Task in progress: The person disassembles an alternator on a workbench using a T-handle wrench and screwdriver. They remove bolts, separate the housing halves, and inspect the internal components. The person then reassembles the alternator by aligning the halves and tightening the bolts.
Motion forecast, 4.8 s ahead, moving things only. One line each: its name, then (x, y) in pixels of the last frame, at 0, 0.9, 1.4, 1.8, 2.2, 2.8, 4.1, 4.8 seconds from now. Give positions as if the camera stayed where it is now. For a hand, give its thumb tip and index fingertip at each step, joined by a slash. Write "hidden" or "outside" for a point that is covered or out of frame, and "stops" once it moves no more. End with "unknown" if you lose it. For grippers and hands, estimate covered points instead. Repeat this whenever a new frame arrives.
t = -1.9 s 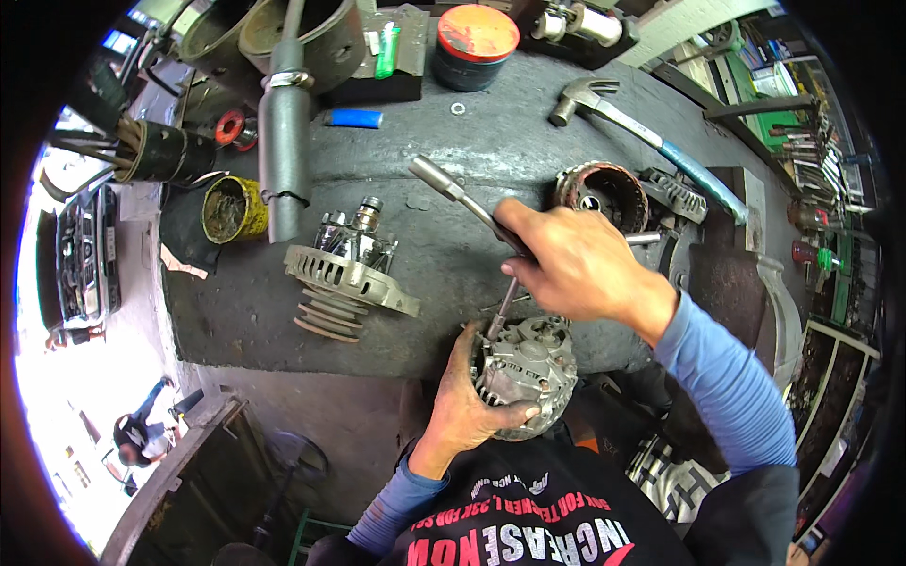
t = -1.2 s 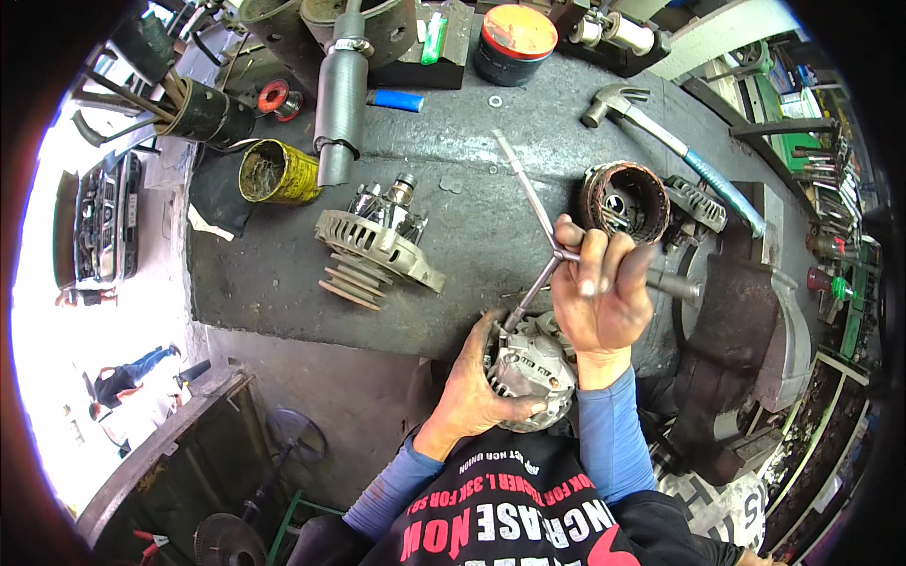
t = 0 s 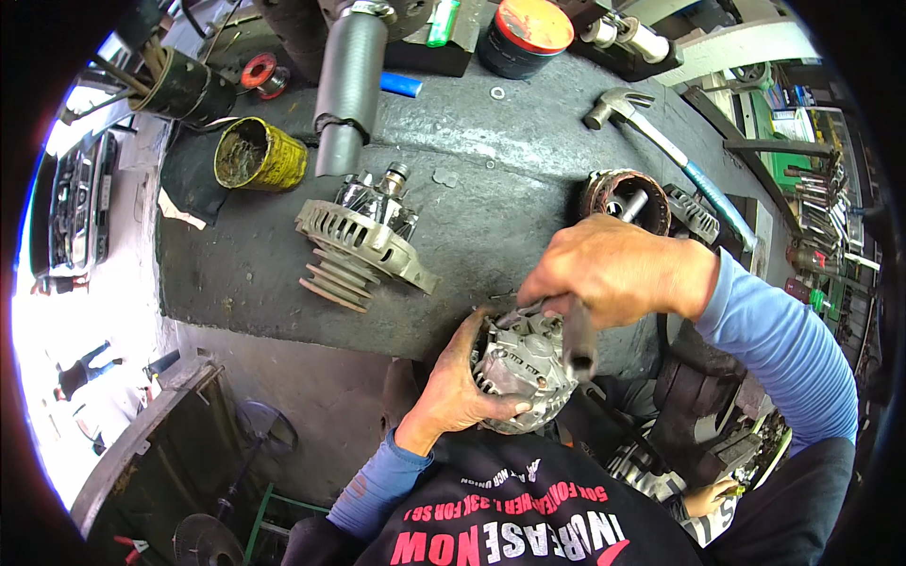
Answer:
Y-shaped socket wrench: (569, 290) (579, 271) (614, 263) (586, 279) (583, 297) (590, 282) (638, 276) (604, 295)
right hand: (558, 315)/(549, 294) (555, 275)/(573, 299) (604, 286)/(579, 260) (565, 287)/(580, 297) (581, 322)/(548, 301) (568, 282)/(583, 299) (615, 297)/(601, 273) (574, 308)/(571, 295)

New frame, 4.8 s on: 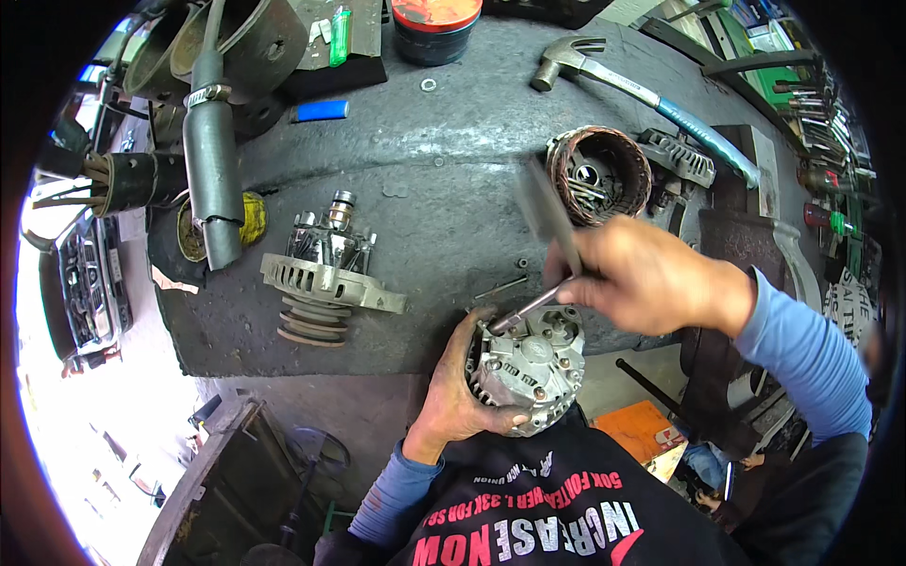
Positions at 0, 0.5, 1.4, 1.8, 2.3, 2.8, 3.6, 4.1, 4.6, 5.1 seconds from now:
Y-shaped socket wrench: (579, 276) (589, 271) (605, 269) (584, 266) (602, 253) (580, 266) (605, 277) (585, 274) (612, 268) (588, 270)
right hand: (546, 298)/(542, 283) (569, 278)/(582, 286) (582, 273)/(591, 276) (560, 268)/(581, 291) (581, 269)/(587, 252) (557, 266)/(580, 291) (587, 293)/(593, 273) (565, 272)/(584, 291) (597, 283)/(591, 263) (565, 267)/(589, 290)

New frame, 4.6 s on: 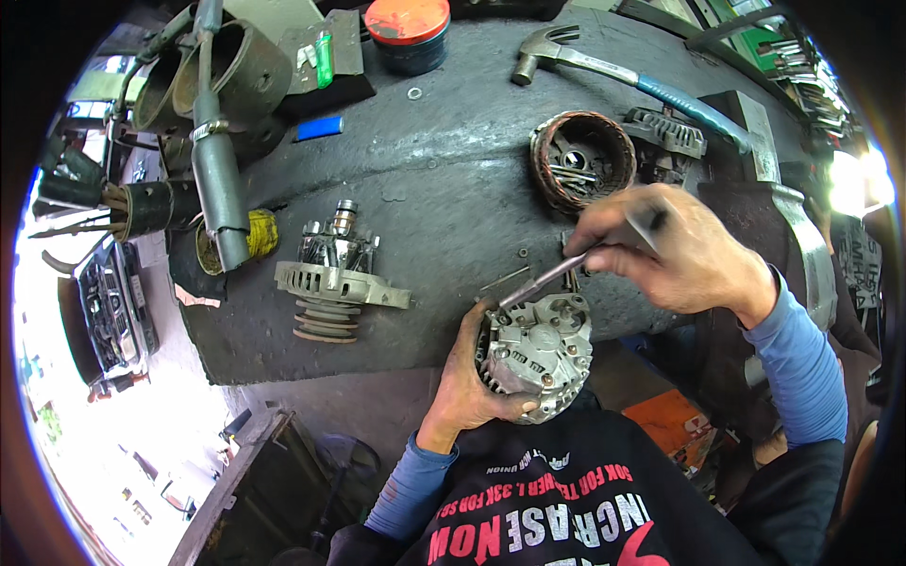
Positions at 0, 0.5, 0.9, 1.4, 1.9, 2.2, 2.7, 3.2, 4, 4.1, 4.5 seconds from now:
Y-shaped socket wrench: (602, 249) (579, 255) (523, 264) (507, 261) (564, 252) (552, 247) (503, 260) (570, 229) (677, 278) (669, 266) (623, 264)
right hand: (587, 265)/(579, 246) (557, 254)/(584, 275) (524, 277)/(523, 260) (490, 220)/(463, 223) (531, 197)/(509, 205) (519, 212)/(504, 222) (503, 289)/(486, 243) (562, 186)/(535, 203) (682, 252)/(672, 253) (672, 248)/(665, 248) (627, 287)/(630, 273)

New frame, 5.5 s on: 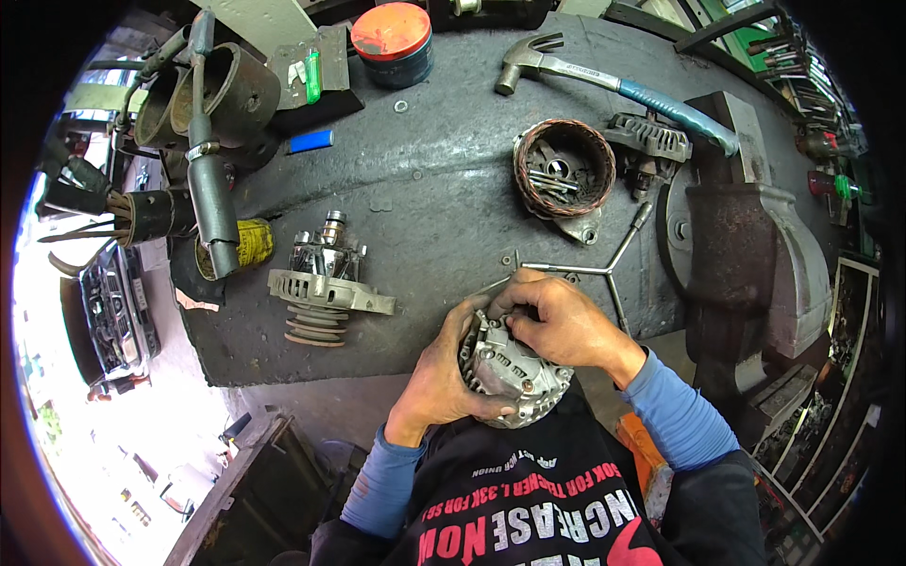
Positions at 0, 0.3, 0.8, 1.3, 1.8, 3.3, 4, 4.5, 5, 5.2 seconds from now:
silver alternator housing: (515, 365) (516, 364) (516, 359) (511, 351) (512, 329) (430, 407) (426, 405) (445, 400) (471, 411) (500, 405)
dark-handled screwdriver: hidden hidden hidden hidden (489, 449) (387, 496) (390, 491) (402, 489) (383, 456) (380, 437)
long through bolt: (483, 317) (481, 314) (475, 302) (474, 291) (484, 263) (463, 341) (515, 281) (526, 298) stops
left hand: (513, 409)/(479, 297) (513, 407)/(478, 294) (517, 398)/(451, 329) (499, 394)/(490, 354) (539, 384)/(534, 335) (353, 459)/(362, 409) (351, 450)/(366, 407) (364, 454)/(375, 402) (383, 470)/(401, 419) (375, 407)/(392, 394)
right hand: (512, 324)/(496, 316) (502, 321)/(493, 309) (494, 307)/(488, 302) (489, 289)/(489, 289) (497, 249)/(493, 239) (464, 308)/(462, 327) (521, 280)/(533, 259) (548, 354)/(484, 355) (555, 367)/(485, 353) (577, 364)/(507, 336)

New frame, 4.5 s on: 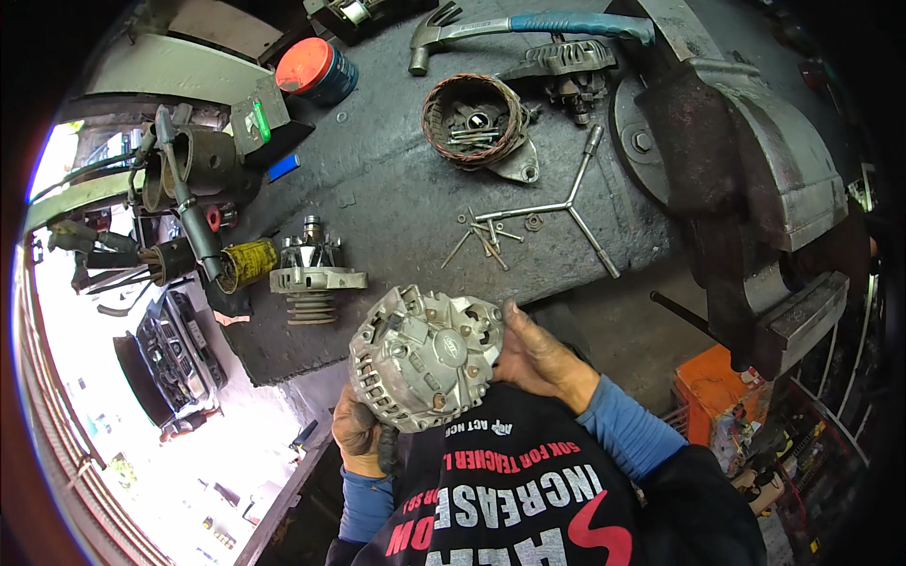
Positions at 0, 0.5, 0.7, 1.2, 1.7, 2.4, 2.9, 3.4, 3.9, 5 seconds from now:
silver alternator housing: (423, 357) (440, 362) (453, 350) (476, 338) (478, 350) (474, 378) (471, 379) (466, 378) (463, 376) (457, 365)
dark-handled screwdriver: (389, 441) (366, 409) (372, 397) (364, 227) (397, 214) stops
left hand: (357, 411)/(369, 367) (364, 420)/(396, 381) (366, 370)/(389, 360) (372, 224)/(370, 201) (390, 313)/(431, 293) (396, 387)/(438, 297) (403, 395)/(434, 306) (402, 400)/(428, 312) (407, 404)/(429, 315) (388, 358)/(425, 302)
right hand: (509, 298)/(463, 312) (498, 306)/(448, 307) (515, 298)/(463, 286) (535, 312)/(495, 274) (531, 336)/(497, 284) (514, 367)/(490, 307) (514, 369)/(485, 305) (509, 362)/(476, 300) (509, 359)/(467, 301) (476, 345)/(465, 305)

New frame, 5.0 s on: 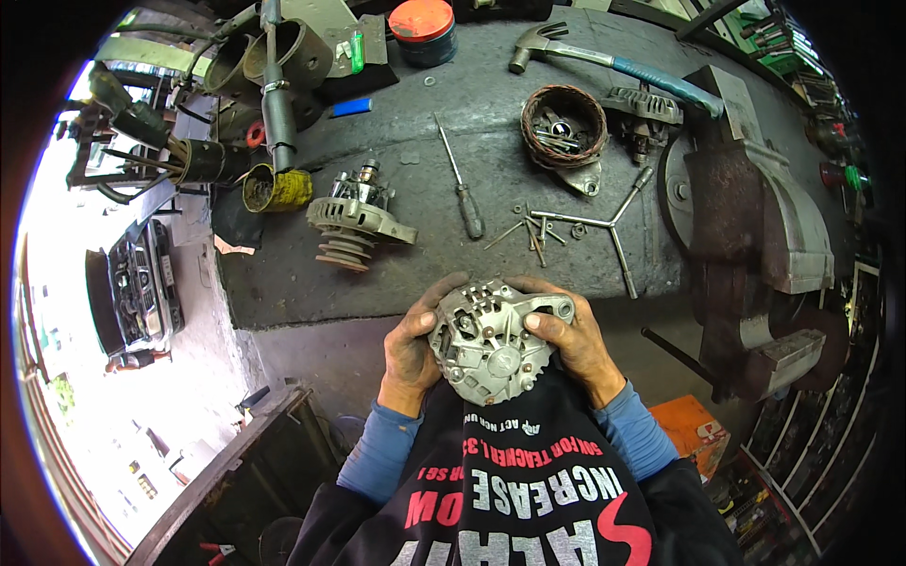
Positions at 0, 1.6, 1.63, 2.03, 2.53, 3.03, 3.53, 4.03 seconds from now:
Y-shaped socket wrench: (610, 225) (610, 225) (610, 225) (610, 225) (610, 225) (610, 225) (617, 216) (627, 250)
silver alternator housing: (491, 341) (483, 306) (481, 305) (461, 293) (452, 284) (455, 282) (462, 263) (458, 265)
alternator half with rotor and pulley: (357, 219) (358, 222) (356, 224) (346, 212) (346, 205) (340, 214) stops
left hand: (426, 318)/(464, 276) (413, 239)/(400, 203) (415, 243)/(399, 206) (378, 206)/(353, 186) (346, 193)/(321, 173) (477, 318)/(409, 263) (451, 302)/(431, 216) (446, 301)/(442, 213)
right hand: (526, 321)/(508, 286) (514, 286)/(512, 270) (511, 285)/(510, 269) (487, 275)/(496, 257) (477, 261)/(485, 259) (571, 259)/(579, 240) (618, 234)/(631, 230) (618, 239)/(616, 254)

